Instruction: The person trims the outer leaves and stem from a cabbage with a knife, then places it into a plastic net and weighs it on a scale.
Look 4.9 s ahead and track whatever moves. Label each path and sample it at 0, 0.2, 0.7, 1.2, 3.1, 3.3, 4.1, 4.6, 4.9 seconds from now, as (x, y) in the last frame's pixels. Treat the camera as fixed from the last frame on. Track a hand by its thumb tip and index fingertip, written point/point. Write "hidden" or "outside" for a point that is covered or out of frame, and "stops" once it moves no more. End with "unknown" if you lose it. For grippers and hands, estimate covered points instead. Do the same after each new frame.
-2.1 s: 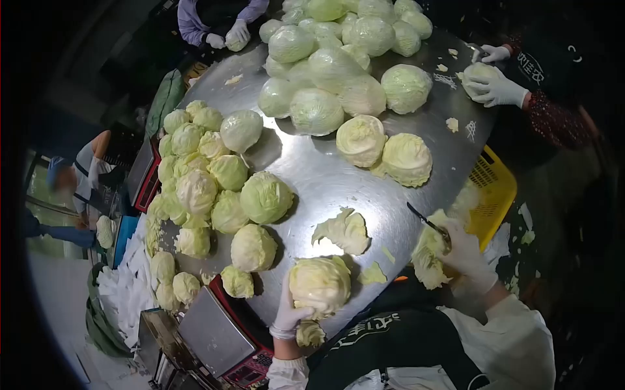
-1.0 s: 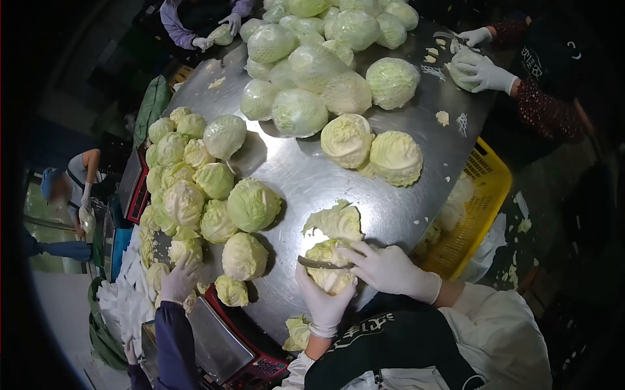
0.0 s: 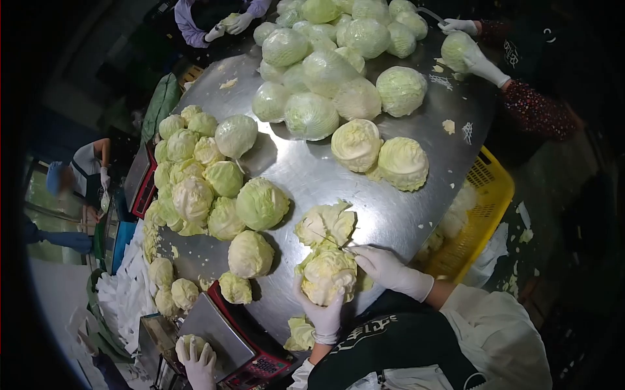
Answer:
curved knife: (334, 244) (328, 266) (332, 234) (330, 233) (367, 222) (366, 238) (440, 134) (405, 189) (379, 236)
pale cabbage: (328, 275) (328, 276) (321, 280) (325, 297) (309, 283) (197, 267) (201, 242) stops
pale cabbage: (402, 163) (402, 163) (402, 163) (402, 163) (402, 163) (402, 163) (404, 164) (380, 218) (352, 252)
left hand: (341, 287)/(301, 272) (345, 287)/(302, 274) (329, 294)/(293, 280) (348, 313)/(303, 290) (330, 294)/(310, 272) (187, 289)/(193, 259) (262, 224)/(236, 205) (393, 243)/(369, 198) (364, 267)/(340, 240)
right hand: (358, 261)/(351, 244) (354, 275)/(343, 254) (342, 260)/(341, 251) (347, 258)/(348, 239) (351, 266)/(349, 260) (370, 266)/(371, 264) (425, 161)/(432, 144) (396, 217)/(395, 190) (393, 254)/(387, 230)

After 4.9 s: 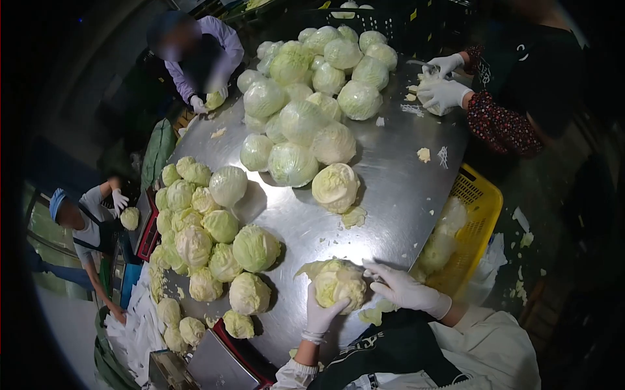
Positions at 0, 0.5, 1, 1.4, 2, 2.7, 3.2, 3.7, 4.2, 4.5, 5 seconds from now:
curved knife: (359, 270) (324, 287) (320, 292) (319, 283) (320, 287) (321, 292) (311, 293) (375, 235) (322, 307) (355, 256) (323, 287)
pale cabbage: (340, 286) (318, 300) (321, 297) (323, 292) (324, 318) (340, 314) (333, 313) (310, 328) (319, 324) (240, 323) (215, 297)
cupped cabbage leaf: hidden hidden hidden hidden (333, 287) (336, 265) stops
left hand: (348, 299)/(326, 276) (327, 306)/(291, 285) (331, 306)/(305, 284) (335, 298)/(308, 283) (328, 337)/(302, 307) (352, 329)/(325, 299) (353, 329)/(313, 300) (307, 340)/(293, 323) (298, 326)/(314, 311) (220, 334)/(230, 312) (216, 293)/(197, 295)
right hand: (373, 285)/(367, 264) (347, 301)/(332, 280) (347, 298)/(329, 278) (343, 290)/(332, 268) (348, 287)/(339, 275) (341, 310)/(339, 293) (333, 302)/(333, 291) (390, 250)/(396, 248) (336, 310)/(328, 298) (359, 275)/(358, 258) (346, 301)/(341, 288)

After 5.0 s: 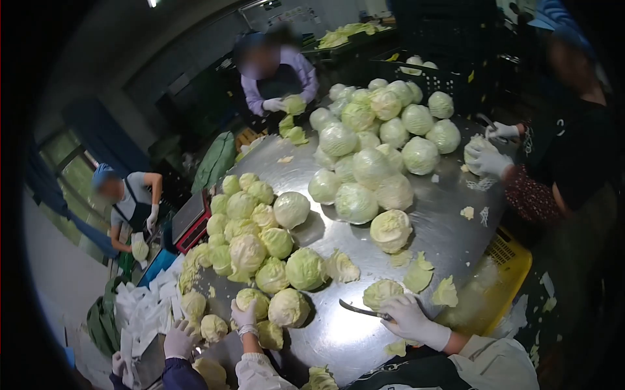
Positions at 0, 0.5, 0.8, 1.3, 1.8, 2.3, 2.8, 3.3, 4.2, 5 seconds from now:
curved knife: (365, 311) (447, 274) (478, 292) (482, 291) (440, 300) (478, 268) (482, 280) (463, 303) (382, 322) (412, 311)
pale cabbage: (391, 230) (391, 230) (391, 230) (391, 230) (391, 230) (391, 230) (391, 230) (390, 234) (378, 329) (372, 335)
ragged cabbage leaf: (342, 266) (350, 263) (399, 258) hidden hidden hidden hidden hidden hidden hidden
cupped cabbage leaf: (383, 294) (442, 283) (462, 302) hidden hidden hidden hidden hidden hidden hidden
left hand: (255, 299)/(234, 296) (368, 274)/(353, 253) (425, 284)/(411, 258) (435, 311)/(435, 288) (349, 374)/(327, 361) (399, 318)/(394, 304) (438, 302)/(438, 290) (403, 249)/(378, 220) (390, 332)/(360, 319) (371, 339)/(348, 323)
right hand: (383, 326)/(381, 314) (452, 287)/(452, 272) (476, 302)/(480, 290) (478, 306)/(482, 295) (436, 310)/(434, 300) (468, 292)/(468, 279) (474, 297)/(474, 285) (461, 310)/(464, 298) (401, 332)/(397, 311) (427, 322)/(421, 318)

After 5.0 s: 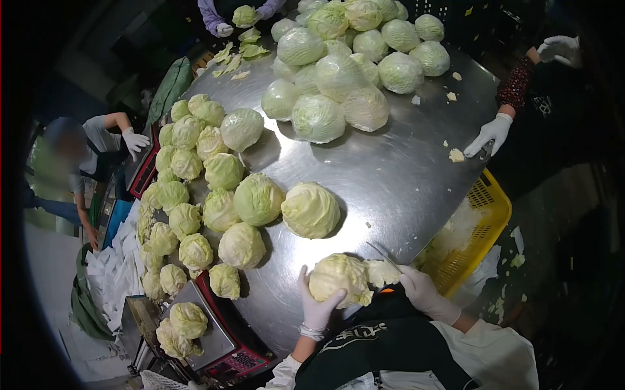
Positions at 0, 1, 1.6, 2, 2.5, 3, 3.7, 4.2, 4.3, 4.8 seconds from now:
curved knife: (385, 257) (368, 267) (393, 234) (385, 246) (373, 263) (360, 282) (351, 274) (446, 224) (428, 234) (357, 270)
pale cabbage: (338, 281) (359, 279) (372, 283) (335, 294) (369, 283) (366, 283) (354, 296) (340, 290) (335, 287) (347, 290)
torn cabbage leaves: hidden hidden (392, 247) (389, 262) (396, 234) (396, 234) (396, 234) (451, 233) (463, 229) hidden
left hand: (337, 290)/(309, 268) (374, 292)/(345, 261) (381, 293)/(354, 263) (334, 314)/(318, 278) (379, 302)/(352, 268) (381, 305)/(361, 265) (368, 322)/(329, 273) (347, 307)/(328, 273) (322, 289)/(326, 270) (349, 302)/(331, 282)
right hand: (403, 273)/(395, 267) (385, 284)/(381, 255) (400, 257)/(398, 242) (408, 265)/(404, 255) (388, 291)/(397, 249) (381, 297)/(382, 272) (355, 287)/(353, 274) (437, 236)/(442, 225) (419, 256)/(425, 236) (360, 297)/(364, 271)

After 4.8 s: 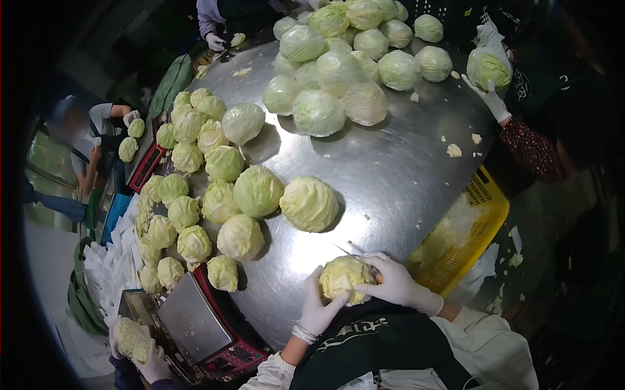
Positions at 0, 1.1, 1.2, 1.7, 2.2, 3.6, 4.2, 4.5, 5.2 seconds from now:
curved knife: (355, 259) (402, 226) (394, 229) (357, 277) (345, 273) (427, 209) (393, 225) (395, 233) (335, 212)
pale cabbage: (346, 281) (338, 288) (340, 286) (348, 282) (354, 281) (224, 258) (194, 185) stops
large pale cabbage: (309, 203) (309, 203) (309, 203) (309, 203) (309, 203) (309, 203) (308, 205) (323, 216) (334, 282)
left hand: (347, 292)/(329, 273) (331, 288)/(320, 273) (325, 283)/(322, 274) (342, 284)/(330, 272) (360, 289)/(337, 272) (201, 269)/(212, 247) (308, 222)/(271, 180) (332, 241)/(318, 211) (340, 300)/(312, 268)
right hand: (359, 287)/(363, 261) (394, 243)/(396, 235) (391, 249)/(394, 231) (375, 286)/(366, 266) (371, 291)/(374, 273) (425, 234)/(427, 216) (403, 252)/(406, 236) (399, 253)/(400, 239) (342, 243)/(338, 237)

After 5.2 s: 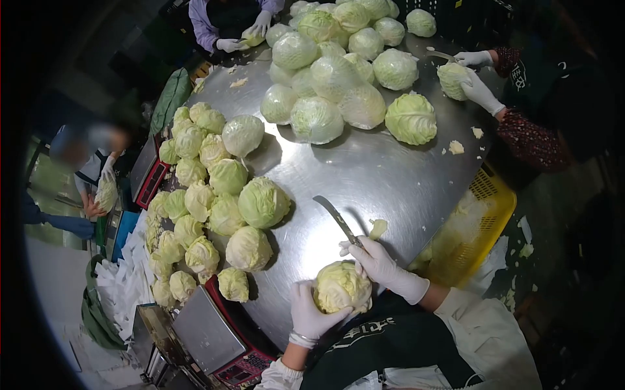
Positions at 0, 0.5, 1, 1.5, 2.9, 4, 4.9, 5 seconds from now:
curved knife: (339, 220) (349, 268) (348, 228) hidden hidden (362, 201) (365, 240) (376, 221)
large pale cabbage: (343, 288) (340, 273) (345, 270) (334, 287) (335, 286) (360, 267) (354, 285) (344, 293)
left hand: (348, 306)/(319, 276) (347, 274)/(313, 257) (354, 276)/(318, 264) (346, 299)/(308, 271) (301, 291)/(336, 285) (368, 283)/(341, 255) (361, 308)/(335, 277) (352, 316)/(323, 284)
right hand: (347, 251)/(343, 244) (371, 282)/(369, 253) (371, 251)/(366, 236) (364, 272)/(365, 236) (349, 294)/(348, 259) (379, 216)/(377, 208) (369, 263)/(373, 253) (384, 249)/(388, 239)

